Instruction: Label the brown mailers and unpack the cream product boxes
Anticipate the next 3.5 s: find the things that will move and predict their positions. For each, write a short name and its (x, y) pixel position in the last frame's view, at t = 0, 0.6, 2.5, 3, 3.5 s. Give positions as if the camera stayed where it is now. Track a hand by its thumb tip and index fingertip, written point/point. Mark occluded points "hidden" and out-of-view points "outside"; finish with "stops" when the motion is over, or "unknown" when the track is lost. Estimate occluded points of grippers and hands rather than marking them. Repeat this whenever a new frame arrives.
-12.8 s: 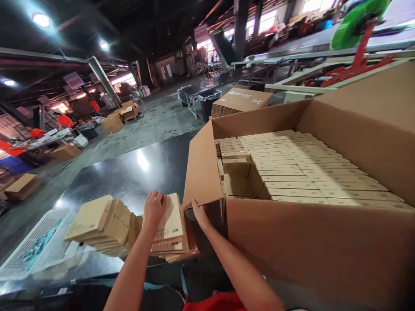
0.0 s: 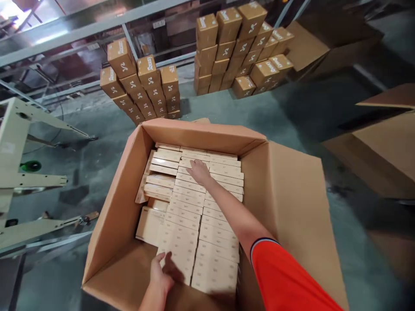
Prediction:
stack of cream product boxes: (184, 218) (183, 219) (171, 239) hidden hidden
left hand: (166, 252)/(170, 253) (170, 258)/(168, 256) outside/(48, 269) unknown

